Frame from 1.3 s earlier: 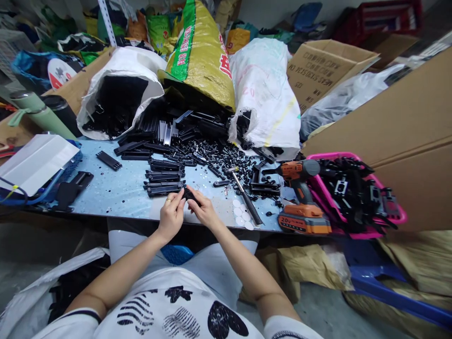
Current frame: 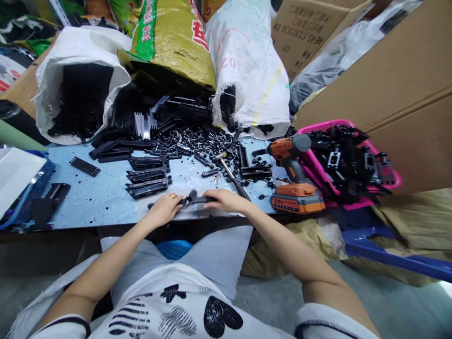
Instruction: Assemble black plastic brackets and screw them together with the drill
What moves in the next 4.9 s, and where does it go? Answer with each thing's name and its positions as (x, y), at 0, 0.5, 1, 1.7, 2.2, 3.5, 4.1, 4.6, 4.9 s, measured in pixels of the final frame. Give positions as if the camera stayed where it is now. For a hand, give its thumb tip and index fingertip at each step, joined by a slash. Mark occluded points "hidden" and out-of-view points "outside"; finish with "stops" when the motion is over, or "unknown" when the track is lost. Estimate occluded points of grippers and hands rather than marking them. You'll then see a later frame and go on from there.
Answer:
black plastic bracket: (169, 203) (165, 208) (179, 205) (179, 205) (179, 205) (180, 205) (181, 203) (171, 208) (174, 212)
narrow black plastic strip: (201, 200) (195, 210) (197, 212) (206, 213) (206, 213) (206, 213) (204, 210) (191, 211) (205, 208)
left hand: (181, 205)/(184, 198) (185, 216)/(180, 200) (199, 194)/(200, 183) (200, 153)/(200, 152) (155, 198)/(157, 194) (162, 207)/(164, 199) (185, 216)/(186, 198) (175, 199)/(166, 203) (172, 200)/(164, 207)
right hand: (204, 206)/(204, 200) (192, 214)/(197, 208) (200, 213)/(204, 207) (237, 154)/(236, 153) (231, 156)/(231, 155) (194, 205)/(196, 204) (200, 214)/(204, 197) (188, 217)/(201, 207) (178, 220)/(179, 205)

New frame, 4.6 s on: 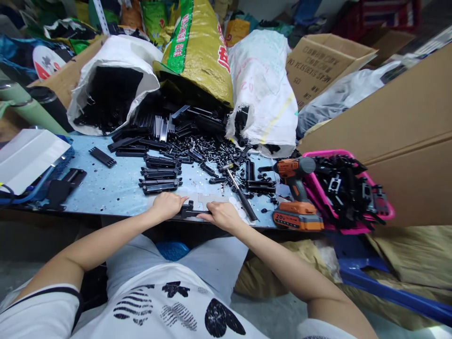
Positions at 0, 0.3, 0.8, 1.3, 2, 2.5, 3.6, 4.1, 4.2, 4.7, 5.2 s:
black plastic bracket: (180, 206) (184, 211) (179, 261) (166, 208) (153, 198) stops
narrow black plastic strip: (198, 213) (212, 211) (205, 265) hidden hidden hidden hidden hidden hidden hidden hidden
black plastic bracket: hidden hidden hidden hidden (191, 141) (205, 195) (198, 201) (196, 208) (195, 211) (182, 205) (181, 208)
narrow black plastic strip: hidden hidden hidden hidden hidden hidden hidden hidden hidden (233, 152) (199, 216)
left hand: (187, 198)/(176, 201) (184, 198)/(174, 204) (165, 249)/(171, 248) (173, 219)/(172, 203) (183, 162)/(181, 161) (191, 168)/(194, 161) (188, 204)/(190, 191) (179, 202)/(176, 191) (179, 211)/(171, 196) (186, 206)/(191, 201) (200, 225)/(195, 204)
right hand: (197, 216)/(209, 209) (187, 218)/(190, 205) (213, 257)/(206, 249) (175, 180)/(174, 175) (198, 130)/(200, 128) (203, 198)/(204, 190) (196, 207)/(192, 187) (195, 196)/(191, 183) (217, 170)/(216, 163) (234, 163)/(238, 154) (207, 220)/(211, 215)

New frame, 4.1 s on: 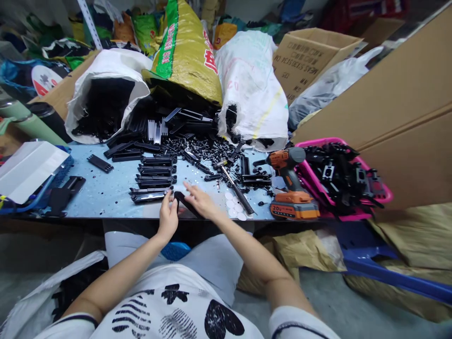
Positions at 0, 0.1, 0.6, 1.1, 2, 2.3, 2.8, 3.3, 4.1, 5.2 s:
black plastic bracket: (189, 204) (190, 208) (178, 203) (176, 205) (188, 204) (189, 203) (189, 203) (183, 203) (182, 204) (183, 207)
narrow black plastic strip: hidden hidden (227, 149) (198, 215) (199, 216) (206, 219) (208, 217) stops
left hand: (174, 200)/(171, 190) (175, 208)/(167, 195) (182, 204)/(187, 199) (196, 221)/(191, 201) (208, 194)/(207, 183) (209, 156)/(213, 155) (198, 161)/(200, 156) (163, 197)/(165, 191) (165, 202)/(172, 196) (198, 215)/(194, 204)
right hand: (189, 193)/(185, 181) (209, 167)/(209, 160) (226, 160)/(230, 151) (202, 216)/(208, 211) (208, 211)/(214, 206) (212, 212)/(215, 206) (239, 162)/(238, 159) (201, 201)/(201, 200) (197, 202)/(199, 201) (204, 215)/(198, 204)

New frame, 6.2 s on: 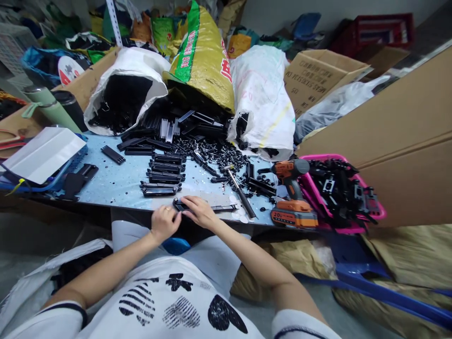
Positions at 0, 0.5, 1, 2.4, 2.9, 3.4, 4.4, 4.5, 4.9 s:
orange cordless drill: (293, 192) (293, 192) (293, 192) (294, 191) (291, 192) (210, 149) (170, 141) (168, 143) (167, 154)
black plastic bracket: (184, 206) (187, 205) (193, 206) (154, 204) stops
narrow black plastic strip: (221, 209) (221, 209) (209, 216) hidden hidden hidden hidden hidden hidden
left hand: (180, 213)/(176, 215) (184, 214)/(179, 218) (198, 212)/(194, 203) (173, 199)/(169, 182) (179, 169)/(171, 160) (185, 173)/(177, 162) (185, 174)/(176, 163) (184, 177)/(175, 166) (181, 190)/(173, 177)
right hand: (187, 213)/(183, 200) (178, 204)/(174, 199) (210, 219)/(223, 214) (276, 176)/(307, 167) (267, 180)/(274, 180) (187, 154)/(192, 151) (158, 152)/(161, 152) (157, 154)/(159, 152) (152, 165)/(154, 163)

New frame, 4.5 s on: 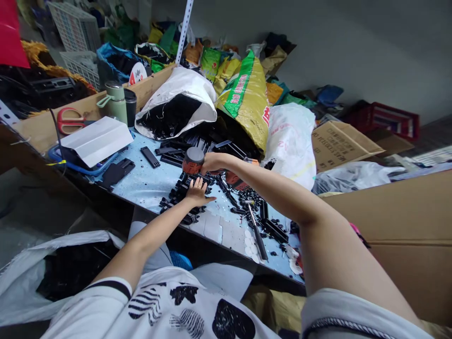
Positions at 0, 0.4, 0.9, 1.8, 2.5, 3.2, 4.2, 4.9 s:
orange cordless drill: (212, 165) (209, 177) (202, 188) (243, 175) (249, 176) (244, 193) (237, 210) (314, 241)
left hand: (216, 200)/(206, 185) (212, 213)/(203, 196) (211, 211)/(203, 196) (191, 224)/(192, 204) (193, 222)/(193, 203) unknown
right hand: (205, 174)/(206, 173) (201, 185)/(201, 182) (194, 197)/(195, 194) (226, 181)/(227, 178) (233, 182)/(234, 180) (233, 199)/(229, 196) (225, 220)/(225, 215) (293, 224)/(293, 222)

